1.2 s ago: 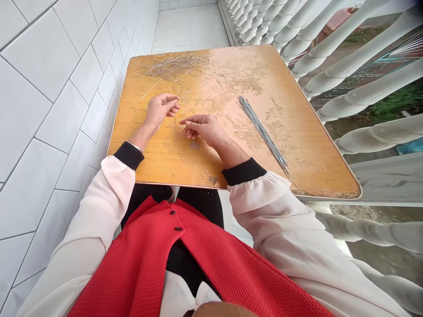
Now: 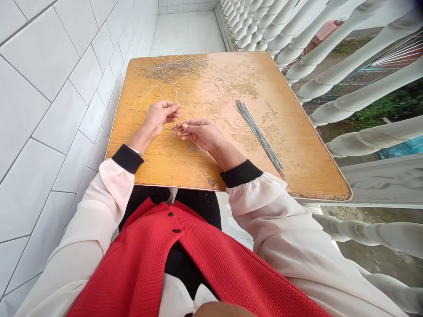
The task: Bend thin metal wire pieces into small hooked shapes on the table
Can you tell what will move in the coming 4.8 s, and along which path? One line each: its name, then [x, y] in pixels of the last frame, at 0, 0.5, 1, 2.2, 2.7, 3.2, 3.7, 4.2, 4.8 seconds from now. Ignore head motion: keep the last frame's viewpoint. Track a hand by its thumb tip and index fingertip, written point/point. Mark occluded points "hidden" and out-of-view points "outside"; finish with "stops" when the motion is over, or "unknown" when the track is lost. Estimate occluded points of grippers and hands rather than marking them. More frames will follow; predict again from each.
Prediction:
thin bent metal wire: [178, 119] [179, 120] [188, 126] [212, 127] [208, 137] [202, 150] [213, 170] [202, 148] [205, 147]
left hand: [179, 104]/[176, 109] [180, 102]/[177, 107] [188, 118]/[186, 120] [171, 123]/[171, 125] [190, 152]/[192, 148] [197, 151]/[195, 153] [197, 153]/[201, 157] [197, 155]/[200, 155] [198, 154]/[200, 159]
right hand: [176, 124]/[178, 127] [174, 126]/[176, 129] [188, 111]/[189, 118] [214, 134]/[213, 138] [215, 142]/[212, 140] [206, 136]/[205, 144] [204, 141]/[204, 144] [204, 139]/[201, 146] [203, 137]/[206, 142]

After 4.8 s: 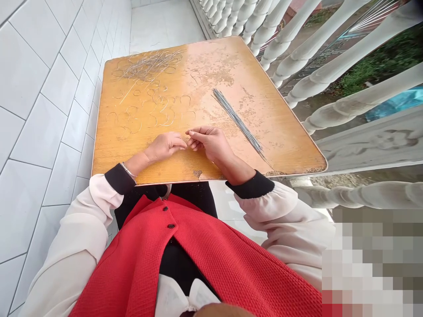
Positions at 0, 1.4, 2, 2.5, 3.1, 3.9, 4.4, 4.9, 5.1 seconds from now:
thin bent metal wire: [188, 141] [185, 132] [186, 135] [190, 134] [189, 133] [185, 131] [184, 131] [188, 134] [189, 131]
left hand: [183, 149]/[186, 153] [181, 127]/[183, 127] [187, 131]/[184, 130] [188, 132]/[184, 128] [190, 135]/[188, 135] [187, 122]/[184, 124] [185, 121]/[183, 123] [191, 127]/[187, 129] [188, 122]/[187, 126]
right hand: [183, 132]/[188, 137] [186, 131]/[186, 135] [182, 134]/[184, 135] [189, 122]/[190, 128] [184, 126]/[186, 128] [180, 129]/[185, 136] [180, 132]/[183, 138] [186, 122]/[187, 126] [189, 119]/[193, 127]

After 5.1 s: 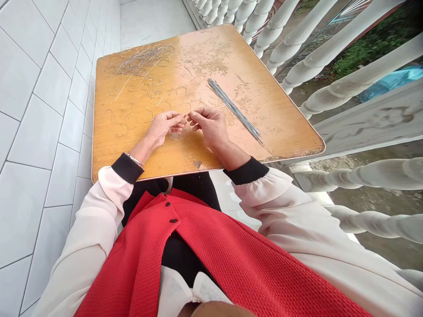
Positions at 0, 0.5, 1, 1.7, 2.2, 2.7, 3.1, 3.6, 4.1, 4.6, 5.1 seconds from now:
thin bent metal wire: [186, 123] [192, 127] [195, 126] [186, 122] [185, 124] [185, 125] [185, 124] [182, 129] [184, 125] stops
left hand: [185, 115]/[184, 119] [184, 127]/[181, 126] [187, 116]/[185, 123] [180, 115]/[180, 117] [179, 125]/[180, 128] [178, 126]/[178, 128] [180, 121]/[180, 130] [176, 125]/[179, 132] [177, 121]/[178, 128] [180, 115]/[182, 120] [179, 121]/[184, 126]
right hand: [185, 111]/[190, 120] [198, 96]/[201, 110] [196, 97]/[200, 111] [180, 119]/[188, 124] [180, 126]/[190, 127] [179, 124]/[189, 129] [180, 127]/[187, 129] [178, 132]/[187, 132] [180, 123]/[185, 124] [188, 119]/[188, 122] [190, 121]/[189, 124]

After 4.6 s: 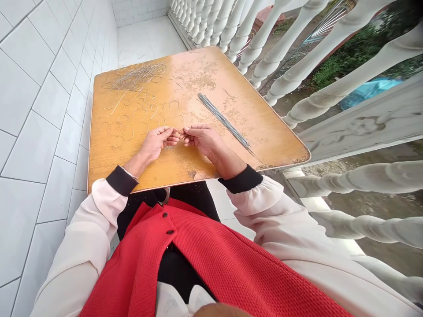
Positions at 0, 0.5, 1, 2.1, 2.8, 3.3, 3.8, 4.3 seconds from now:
left hand: [174, 127]/[176, 132] [173, 132]/[177, 136] [172, 130]/[172, 131] [172, 131]/[175, 135] [177, 136]/[177, 142] [176, 141]/[179, 146] [178, 143]/[181, 146] [178, 142]/[182, 141]

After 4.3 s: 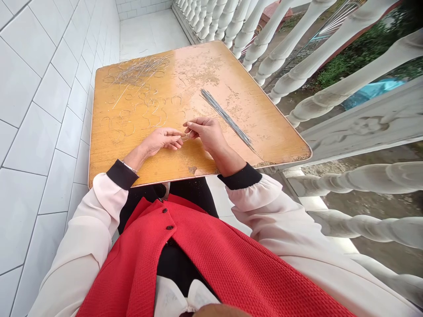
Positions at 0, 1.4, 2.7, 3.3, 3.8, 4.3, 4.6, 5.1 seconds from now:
thin bent metal wire: [185, 136] [181, 131] [181, 132] [181, 126] stops
left hand: [180, 138]/[184, 137] [179, 132]/[176, 137] [177, 132]/[176, 135] [178, 131]/[176, 134] [174, 132]/[176, 131] [176, 131]/[176, 135] [178, 133]/[177, 135] [168, 134]/[173, 128]
right hand: [187, 125]/[185, 128] [183, 122]/[185, 127] [183, 127]/[181, 121] [182, 115]/[183, 109] [185, 111]/[189, 106] [181, 119]/[183, 114] [185, 115]/[186, 110] [183, 117]/[185, 110]

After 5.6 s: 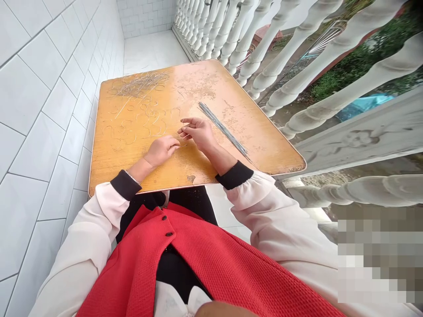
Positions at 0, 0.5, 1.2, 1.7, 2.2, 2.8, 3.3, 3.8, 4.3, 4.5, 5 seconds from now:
thin bent metal wire: [180, 137] [182, 140] [180, 137] [178, 133] [178, 131] [176, 140] [177, 141] [179, 132] [182, 131] [174, 131] [176, 136]
left hand: [176, 148]/[179, 149] [177, 151]/[183, 157] [176, 146]/[180, 145] [171, 136]/[173, 133] [172, 133]/[175, 131] [164, 110]/[166, 112] [167, 109]/[168, 110] [162, 116]/[165, 118] [163, 133]/[164, 135] [171, 124]/[170, 130] [175, 128]/[174, 134]
right hand: [182, 130]/[181, 122] [176, 131]/[180, 124] [181, 128]/[182, 121] [184, 128]/[185, 121] [183, 129]/[182, 121] [178, 133]/[176, 127] [178, 132]/[178, 127] [182, 128]/[182, 122] [189, 126]/[188, 119] [180, 131]/[179, 125] [173, 134]/[181, 129]

